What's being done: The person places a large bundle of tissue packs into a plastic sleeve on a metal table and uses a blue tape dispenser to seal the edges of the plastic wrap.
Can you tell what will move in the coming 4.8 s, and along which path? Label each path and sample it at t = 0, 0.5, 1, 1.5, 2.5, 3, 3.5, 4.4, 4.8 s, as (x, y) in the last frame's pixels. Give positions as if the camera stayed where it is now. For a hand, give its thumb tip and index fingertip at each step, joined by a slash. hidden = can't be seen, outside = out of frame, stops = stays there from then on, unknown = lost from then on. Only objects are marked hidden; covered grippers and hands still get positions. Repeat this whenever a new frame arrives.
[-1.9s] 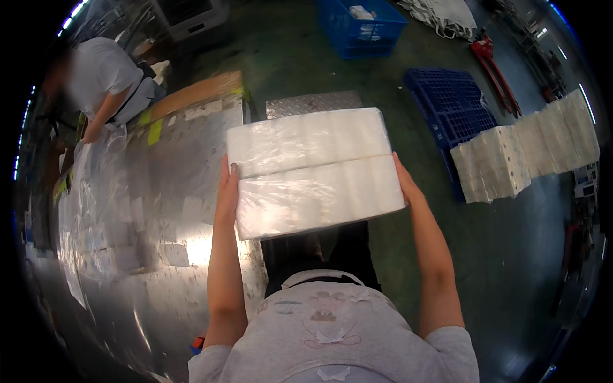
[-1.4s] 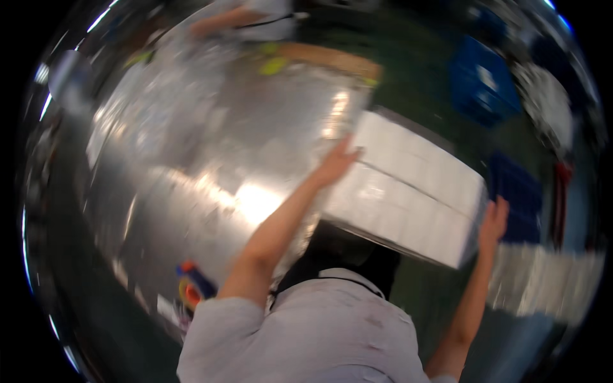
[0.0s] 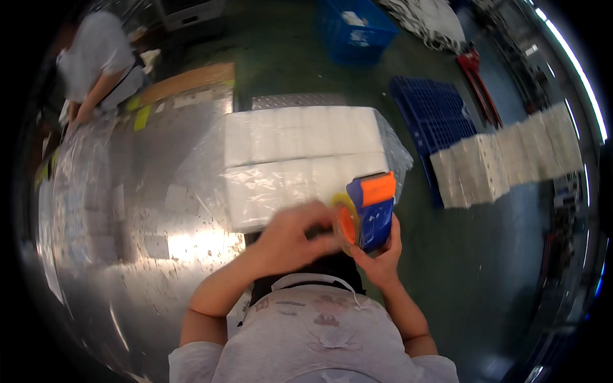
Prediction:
blue and orange tape dispenser: (368, 213) (357, 231) (368, 267) (350, 255) (366, 288) (362, 246) (382, 272) (307, 233) (364, 270)
left hand: (339, 238)/(338, 211) (376, 184)/(346, 197) (333, 79)/(310, 82) (295, 107)/(294, 100) (365, 215)/(373, 175) (362, 214)/(372, 174) (338, 238)/(349, 227) (319, 181)/(297, 196) (271, 69)/(249, 85)
right hand: (350, 245)/(380, 207) (355, 256)/(387, 219) (370, 285)/(389, 255) (356, 271)/(373, 242) (366, 304)/(380, 278) (363, 239)/(367, 231) (385, 271)/(393, 255) (317, 265)/(327, 229) (360, 292)/(371, 264)

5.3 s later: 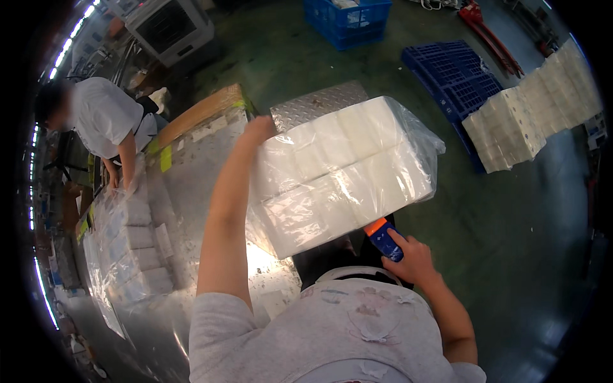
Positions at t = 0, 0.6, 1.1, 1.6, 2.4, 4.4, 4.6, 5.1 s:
blue and orange tape dispenser: (385, 239) (424, 258) (423, 161) (400, 109) (420, 139) (317, 136) (330, 141) (325, 136)
left hand: (285, 125)/(273, 123) (316, 131)/(299, 116) (365, 233)/(370, 204) (363, 229)/(361, 194) (260, 173)/(261, 163) (226, 142)/(236, 156) (257, 145)/(263, 157) (254, 162)/(254, 160)
right hand: (386, 260)/(393, 230) (417, 252)/(423, 241) (419, 173)/(427, 156) (401, 135)/(408, 106) (411, 161)/(424, 134) (346, 157)/(313, 130) (354, 159)/(328, 138) (343, 151)/(322, 130)

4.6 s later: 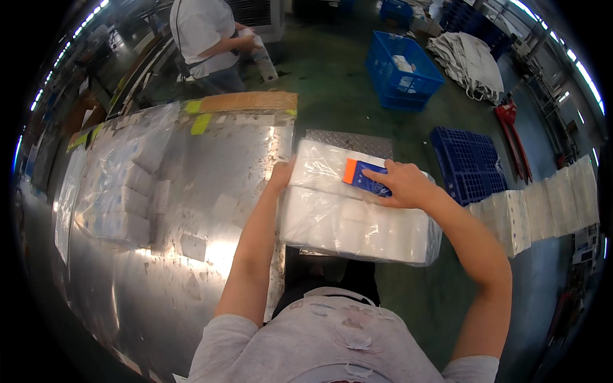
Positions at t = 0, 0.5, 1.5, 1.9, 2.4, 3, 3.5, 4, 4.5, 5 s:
blue and orange tape dispenser: (368, 177) (365, 171) (427, 185) (438, 212) (443, 209) (456, 210) (416, 232) (457, 246) (436, 244) (441, 237)
left hand: (293, 154)/(290, 167) (284, 168)/(283, 166) (391, 217)/(398, 212) (393, 219)/(399, 216) (392, 220)/(401, 216) (361, 218)/(363, 220) (392, 198)/(389, 226) (266, 183)/(262, 203) (282, 211)/(289, 213) (267, 194)/(271, 200)
right hand: (381, 199)/(367, 174) (374, 190)/(364, 166) (442, 207)/(429, 182) (444, 231)/(440, 209) (442, 206)/(451, 200) (458, 217)/(466, 201) (426, 261)/(429, 223) (474, 269)/(463, 245) (435, 258)/(436, 236) (440, 237)/(450, 226)

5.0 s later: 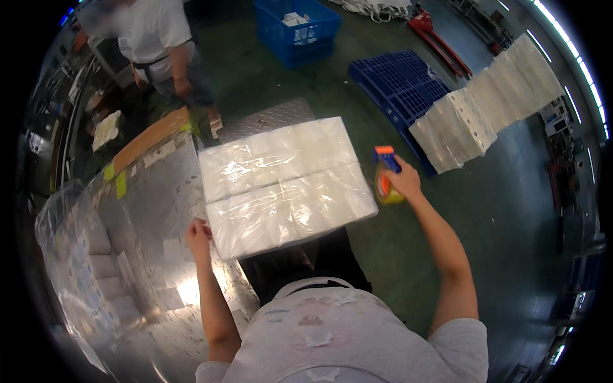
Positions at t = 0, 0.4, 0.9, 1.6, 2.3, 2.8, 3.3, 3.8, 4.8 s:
blue and orange tape dispenser: (388, 172) (365, 172) (376, 245) (312, 177) (186, 311) hidden hidden hidden (197, 318)
left hand: (198, 220)/(205, 223) (209, 214)/(209, 219) (219, 219)/(229, 229) (308, 232)/(300, 211) (196, 308)/(184, 311) (187, 223)/(178, 210) (237, 180)/(228, 163) (237, 178)/(231, 163) (255, 177)/(245, 159)
right hand: (385, 173)/(393, 156) (358, 182)/(368, 167) (373, 248)/(377, 241) (312, 211)/(321, 175) (299, 212)/(291, 188) (292, 203)/(294, 181) (289, 203)/(292, 181) (291, 203)/(294, 181) (316, 166)/(326, 140)

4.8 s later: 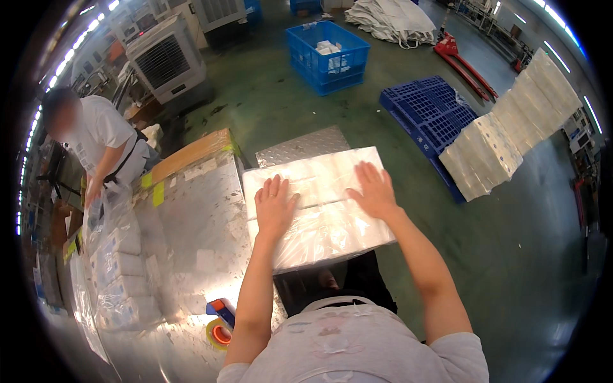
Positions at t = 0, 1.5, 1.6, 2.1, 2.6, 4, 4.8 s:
left hand: (294, 198)/(285, 181) (294, 199)/(279, 184) (294, 199)/(279, 185) (295, 198)/(280, 184) (312, 213)/(299, 189) (300, 209)/(293, 192) (299, 209)/(293, 193)

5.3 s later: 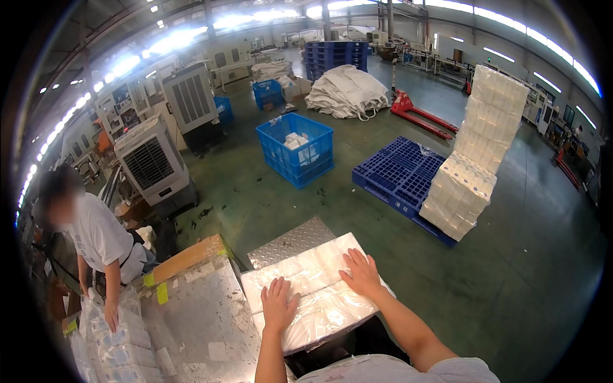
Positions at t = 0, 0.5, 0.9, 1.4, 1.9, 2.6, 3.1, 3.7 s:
plastic-wrapped bundle of white tissue packs: (314, 291) (314, 291) (314, 291) (314, 291) (314, 291) (309, 275) (310, 270) (314, 278)

